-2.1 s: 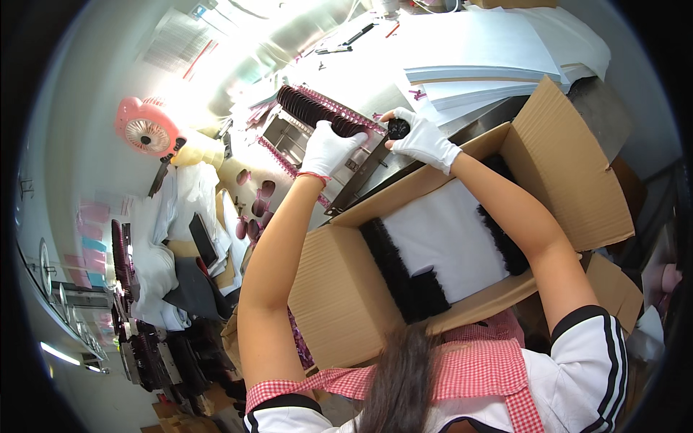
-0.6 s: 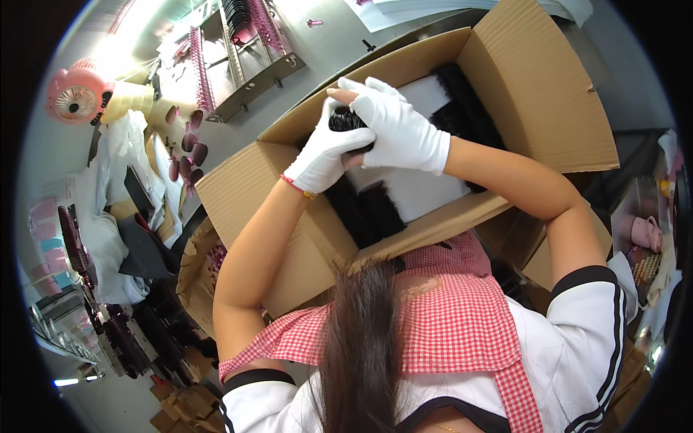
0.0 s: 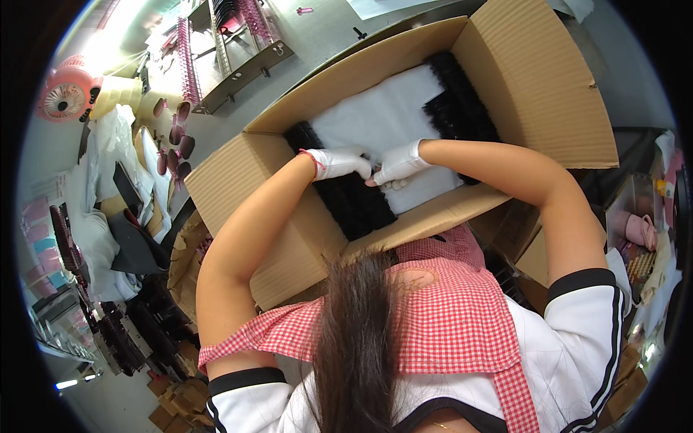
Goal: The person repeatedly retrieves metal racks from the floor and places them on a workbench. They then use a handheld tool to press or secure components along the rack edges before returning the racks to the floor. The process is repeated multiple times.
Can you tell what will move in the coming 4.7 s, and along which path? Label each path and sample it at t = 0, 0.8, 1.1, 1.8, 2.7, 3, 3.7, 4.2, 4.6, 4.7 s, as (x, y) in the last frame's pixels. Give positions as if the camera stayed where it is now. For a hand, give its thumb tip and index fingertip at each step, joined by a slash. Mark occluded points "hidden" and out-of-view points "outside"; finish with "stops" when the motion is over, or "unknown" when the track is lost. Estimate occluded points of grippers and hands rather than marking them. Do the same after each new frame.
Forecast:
stack of dark lenses: hidden hidden hidden hidden (247, 59) (247, 65) (239, 41) (249, 60) stops
left hand: (368, 176)/(375, 164) (363, 158)/(352, 149) (235, 32)/(216, 19) (267, 19)/(257, 20) (236, 16)/(212, 6) (251, 9)/(225, 11) (241, 39)/(234, 46) (221, 9)/outside outside outside
right hand: (366, 185)/(386, 187) (293, 86)/(293, 83) (234, 100)/(232, 80) (258, 101)/(265, 95) (251, 68)/(240, 58) (253, 74)/(240, 64) (237, 66)/(232, 24) (250, 70)/(238, 56) stops

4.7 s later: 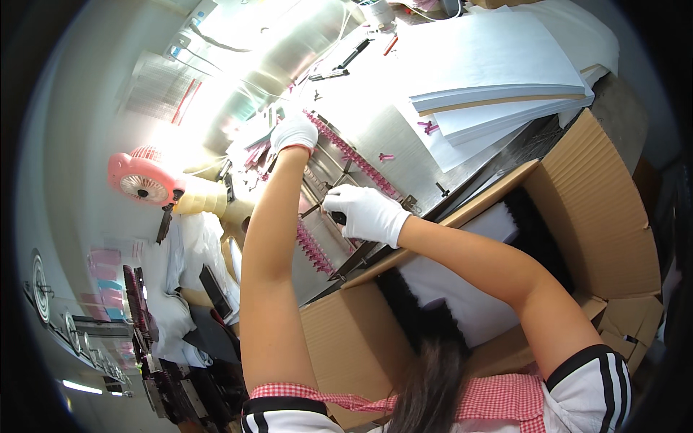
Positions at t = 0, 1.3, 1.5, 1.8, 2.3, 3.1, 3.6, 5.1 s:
metal lens rack with pink clips: (328, 184) (328, 184) (328, 184) (330, 185) (274, 227) (241, 367) (268, 384) (253, 171)
stack of dark lenses: (339, 216) (440, 285) hidden hidden hidden hidden hidden hidden
left hand: (300, 126)/(298, 120) (447, 300)/(445, 285) (454, 280)/(446, 279) (454, 272)/(444, 262) (261, 274)/(185, 287) (243, 386)/(210, 372) (270, 399)/(239, 383) (172, 328)/(148, 180)
right hand: (343, 223)/(330, 209) (415, 250)/(394, 237) (376, 238)/(353, 228) (361, 243)/(364, 224) (269, 204)/(291, 209) (285, 180)/(285, 187) (274, 251)/(273, 246) unknown

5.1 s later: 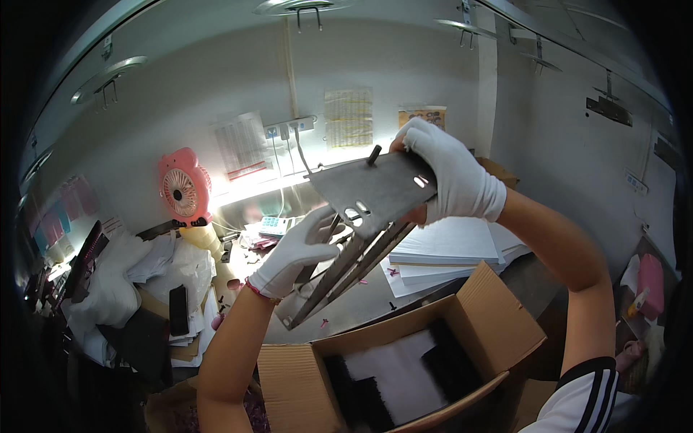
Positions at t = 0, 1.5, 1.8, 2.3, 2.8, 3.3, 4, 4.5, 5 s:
metal rack full of tinted lenses: hidden hidden outside outside outside hidden (513, 339) (340, 279) (318, 275)
left hand: (330, 248)/(329, 205) (404, 426)/(428, 397) (398, 410)/(411, 387) (378, 385)/(390, 362) (377, 389)/(366, 366) (391, 405)/(401, 380) (473, 290)/(497, 296) (286, 217)/(296, 222) (294, 293)/(303, 293)
right hand: (394, 217)/(397, 153) (555, 389)/(573, 377) outside outside outside unknown

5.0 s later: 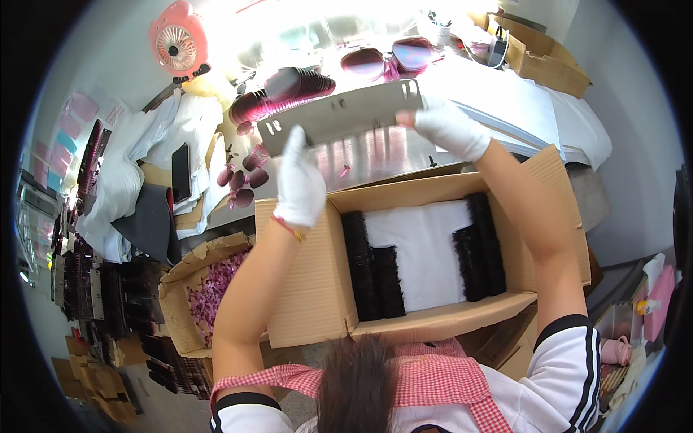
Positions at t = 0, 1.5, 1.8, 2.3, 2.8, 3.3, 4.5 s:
stack of dark lenses: hidden (407, 135) (399, 179) (383, 162) (382, 162) (383, 167) (385, 169)
left hand: (302, 132)/(315, 132) (394, 162)/(388, 156) (383, 148)/(403, 149) (391, 166)/(390, 162) (391, 169)/(393, 165) (367, 140)/(381, 138) (367, 141)/(376, 136)
right hand: (396, 119)/(384, 106) (414, 141)/(402, 126) (411, 181)/(393, 155) (403, 118)/(400, 93) (401, 117)/(387, 102) (387, 165)/(375, 143) (391, 111)/(371, 95)

